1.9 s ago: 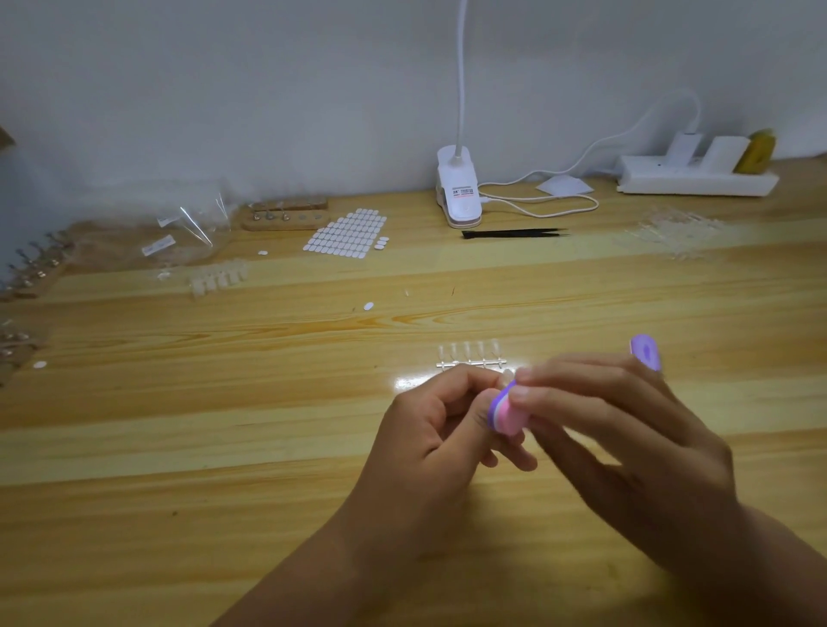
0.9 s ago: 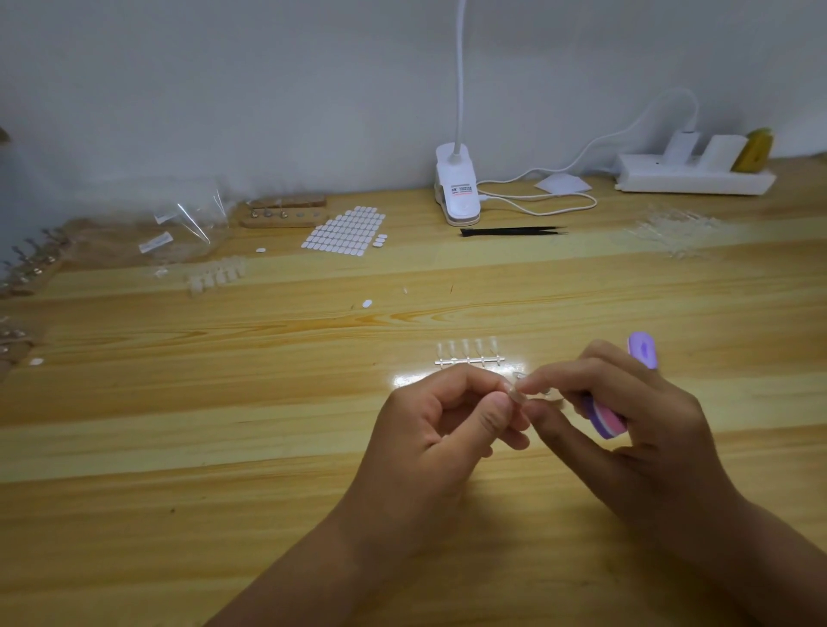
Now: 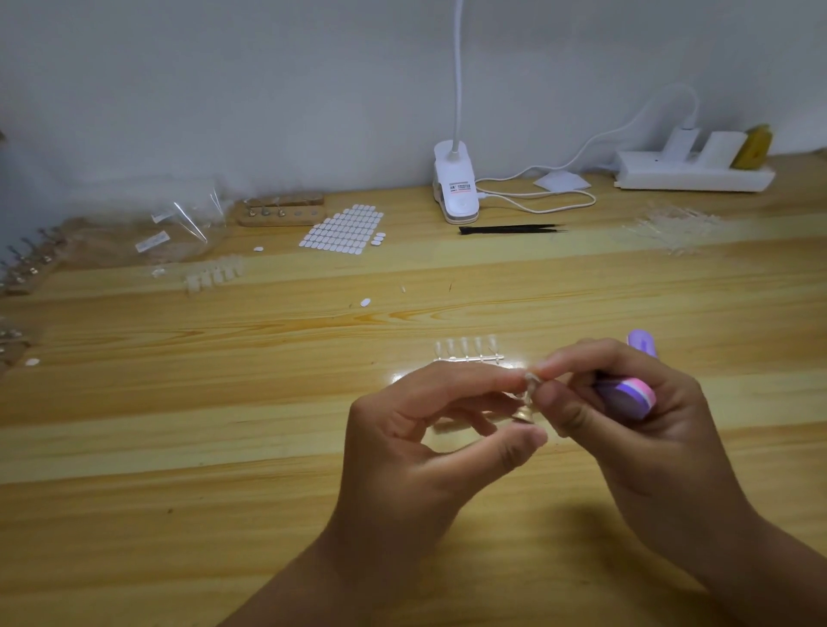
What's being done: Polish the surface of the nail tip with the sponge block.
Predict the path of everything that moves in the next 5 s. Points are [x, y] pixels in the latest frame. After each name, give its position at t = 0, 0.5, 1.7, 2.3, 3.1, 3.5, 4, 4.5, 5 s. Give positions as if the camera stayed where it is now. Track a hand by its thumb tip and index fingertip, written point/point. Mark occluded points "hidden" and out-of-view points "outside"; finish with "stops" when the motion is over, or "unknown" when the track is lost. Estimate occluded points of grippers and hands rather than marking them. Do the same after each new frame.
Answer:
pink and purple sponge block: [627, 397] [597, 374] [510, 401] [514, 402] [501, 408] [517, 386] [500, 409] [548, 363] [540, 384]
nail tip on metal stand: [527, 401] [520, 404] [503, 427] hidden hidden [501, 419] [508, 412] [515, 405] [519, 409]
left hand: [542, 432]/[527, 367] [540, 439]/[525, 385] [509, 435]/[515, 398] [502, 426]/[517, 379] [511, 439]/[517, 401] [516, 439]/[516, 399] [514, 431]/[520, 394] [533, 434]/[524, 377] [540, 438]/[533, 388]
right hand: [551, 409]/[534, 385] [567, 398]/[546, 374] [536, 403]/[515, 372] [527, 408]/[508, 369] [531, 404]/[501, 381] [547, 388]/[521, 365] [526, 405]/[508, 379] [559, 374]/[562, 340] [555, 381]/[539, 359]

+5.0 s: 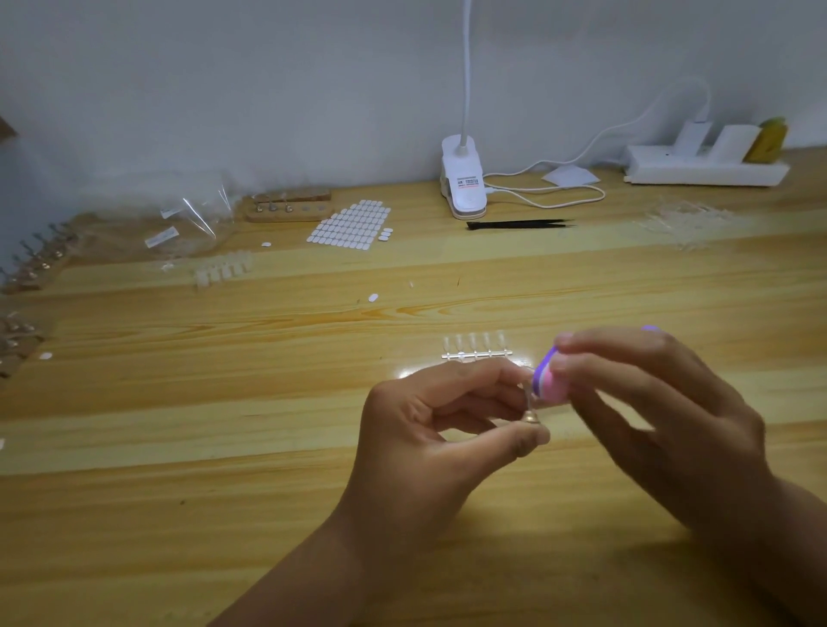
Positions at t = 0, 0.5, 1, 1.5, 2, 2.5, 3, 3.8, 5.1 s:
pink and purple sponge block: [550, 379] [579, 340] [531, 399] [564, 361] [536, 395] [561, 358] [535, 420] [563, 353] [586, 398]
nail tip on metal stand: [530, 403] [524, 383] [522, 382] [520, 381] [515, 383] [510, 385] [518, 388] [450, 332] [478, 398]
left hand: [551, 433]/[544, 382] [538, 411]/[534, 359] [512, 383]/[528, 384] [505, 387]/[529, 395] [509, 387]/[536, 406] [499, 388]/[515, 421] [513, 390]/[529, 433] [453, 335]/[460, 334] [507, 409]/[505, 358]
right hand: [565, 376]/[549, 353] [582, 353]/[590, 316] [543, 395]/[544, 357] [566, 365]/[570, 333] [550, 390]/[543, 361] [572, 362]/[570, 338] [555, 403]/[540, 372] [574, 359]/[567, 329] [525, 390]/[519, 382]

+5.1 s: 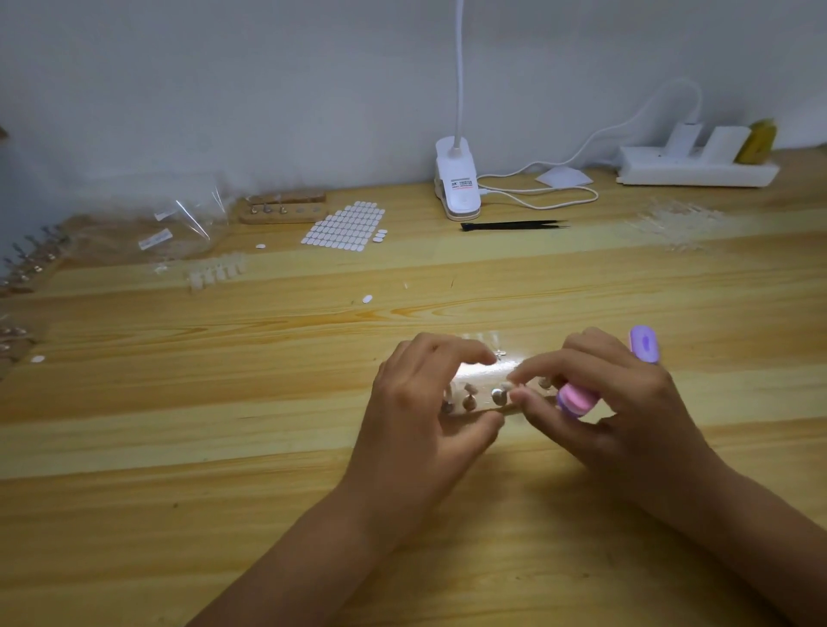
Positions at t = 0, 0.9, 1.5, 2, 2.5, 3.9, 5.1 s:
pink and purple sponge block: [578, 398] [545, 366] [526, 381] [516, 394] [508, 402] [539, 352] [530, 381]
nail tip on metal stand: [501, 394] [516, 410] [512, 410] [512, 419] hidden [451, 347] [503, 381]
left hand: [500, 409]/[498, 358] [536, 431]/[513, 383] [532, 430]/[518, 380] [528, 428]/[521, 382] [527, 427]/[516, 385] [444, 354]/[459, 345] [501, 390]/[508, 386]
right hand: [517, 391]/[512, 382] [551, 383]/[524, 358] [544, 387]/[531, 351] [532, 394]/[521, 364] [533, 400]/[515, 369] [545, 364]/[535, 346] [537, 386]/[530, 366]

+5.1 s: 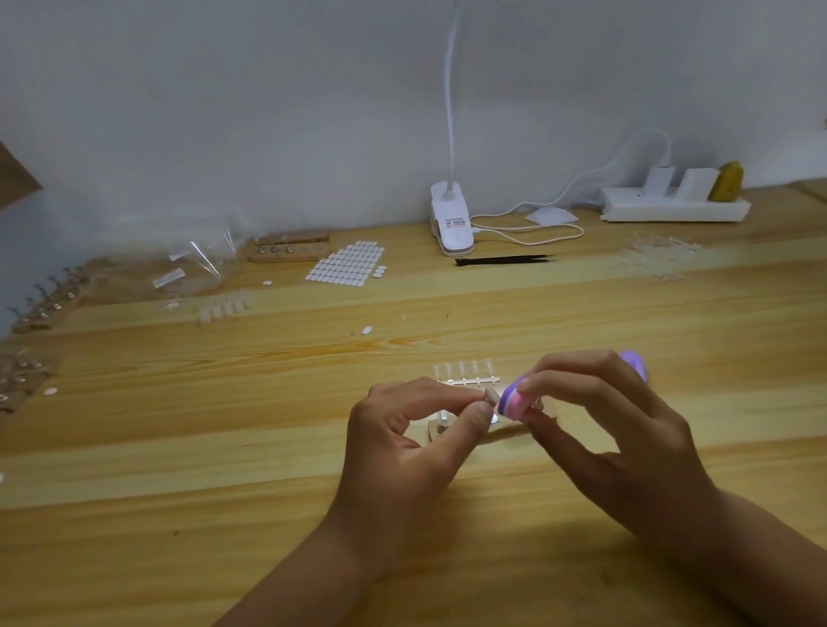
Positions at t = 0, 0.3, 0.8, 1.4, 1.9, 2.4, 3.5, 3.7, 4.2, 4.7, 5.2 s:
pink and purple sponge block: [518, 399] [519, 397] [513, 410] [527, 403] [529, 391] [511, 417] [559, 390] [585, 404] [584, 422] [588, 394] [525, 410]
nail tip on metal stand: [491, 398] [488, 394] [491, 393] [500, 400] [504, 401] hidden [493, 399] [503, 411] [516, 423] [512, 425] [508, 431]
left hand: [491, 410]/[497, 405] [490, 406]/[495, 399] [496, 405]/[504, 402] [497, 407]/[507, 406] [503, 408]/[516, 409] [498, 404]/[517, 420] [480, 402]/[501, 429] [495, 417]/[514, 435] [533, 455]/[517, 390] [525, 450]/[511, 396] [520, 450]/[509, 408]
right hand: [525, 405]/[517, 386] [527, 398]/[515, 383] [524, 410]/[517, 386] [542, 404]/[534, 378] [540, 399]/[540, 367] [535, 412]/[515, 382] [561, 402]/[557, 372] [585, 412]/[559, 401] [529, 409]/[519, 398] [568, 410]/[540, 381] [536, 413]/[519, 382]

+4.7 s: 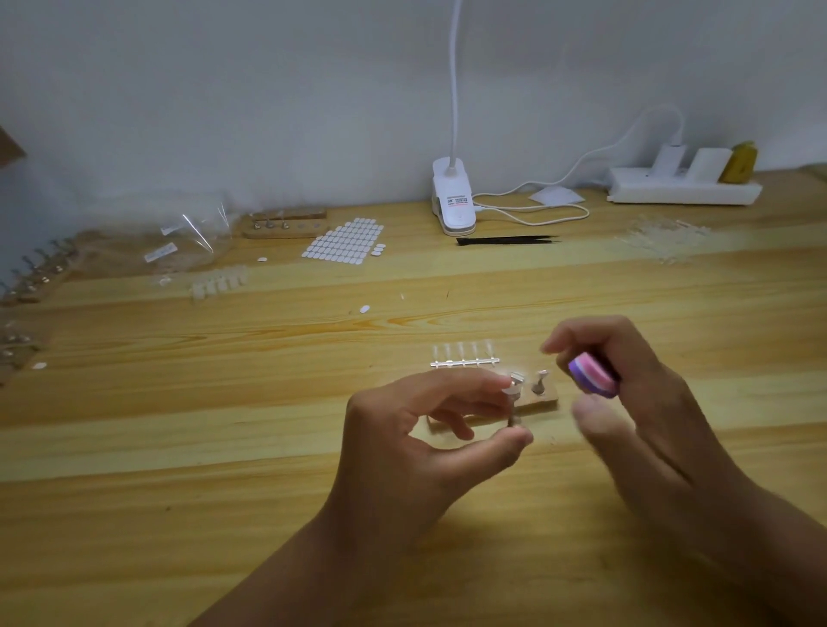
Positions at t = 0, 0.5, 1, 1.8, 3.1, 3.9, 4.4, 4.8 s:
pink and purple sponge block: [593, 375] [527, 391] [499, 402] [534, 364] [535, 358] [496, 393] [508, 380] [514, 369]
nail tip on metal stand: [513, 406] [509, 412] [510, 425] [507, 405] [501, 393] [500, 406] [499, 413] [493, 412]
left hand: [525, 431]/[513, 376] [520, 431]/[510, 389] [516, 430]/[515, 394] [521, 429]/[511, 393] [524, 425]/[506, 379] [522, 430]/[515, 385] [513, 429]/[508, 387] [513, 432]/[503, 393]
right hand: [572, 391]/[544, 361] [538, 394]/[521, 362] [533, 395]/[505, 357] [549, 372]/[540, 337] [547, 366]/[540, 335] [524, 385]/[499, 364] [548, 377]/[511, 353] [551, 375]/[516, 348]

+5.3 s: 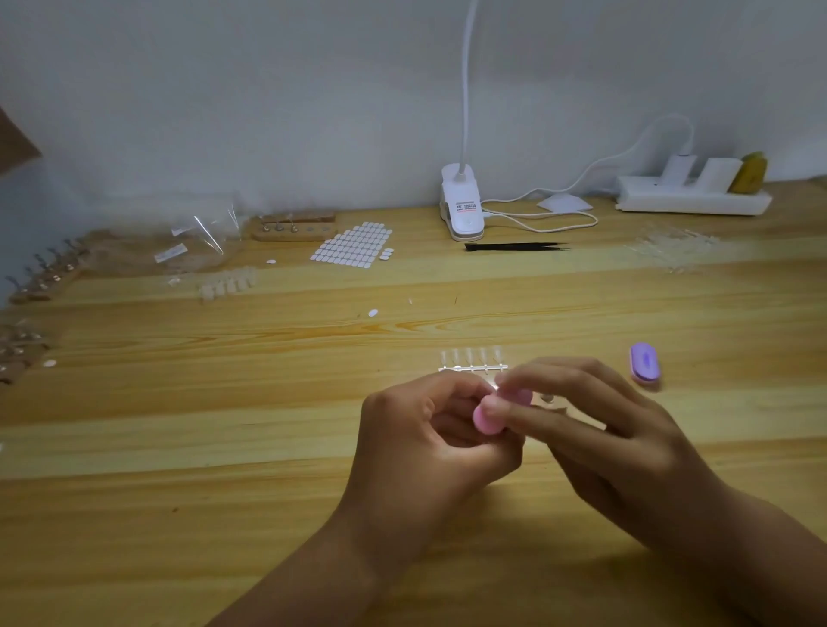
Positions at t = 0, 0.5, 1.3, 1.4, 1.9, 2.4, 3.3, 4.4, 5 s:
pink and purple sponge block: [498, 411] [526, 374] [521, 393] [536, 374] [533, 386] [555, 369] [549, 373] [559, 355] [533, 387]
nail tip on metal stand: [504, 417] [504, 415] [512, 401] [514, 399] [512, 399] [517, 390] [524, 394] [510, 395] [503, 389]
left hand: [522, 434]/[522, 403] [523, 441]/[517, 412] [535, 426]/[537, 390] [532, 423]/[529, 383] [513, 403]/[530, 365] [509, 400]/[532, 366] [512, 399]/[540, 372] [499, 403]/[531, 391] [499, 389]/[517, 424]
right hand: [543, 403]/[496, 386] [556, 380]/[532, 353] [547, 390]/[531, 353] [556, 375]/[539, 346] [561, 386]/[547, 347] [568, 372]/[568, 334] [564, 372]/[563, 348] [574, 363]/[568, 338] [560, 381]/[541, 360]

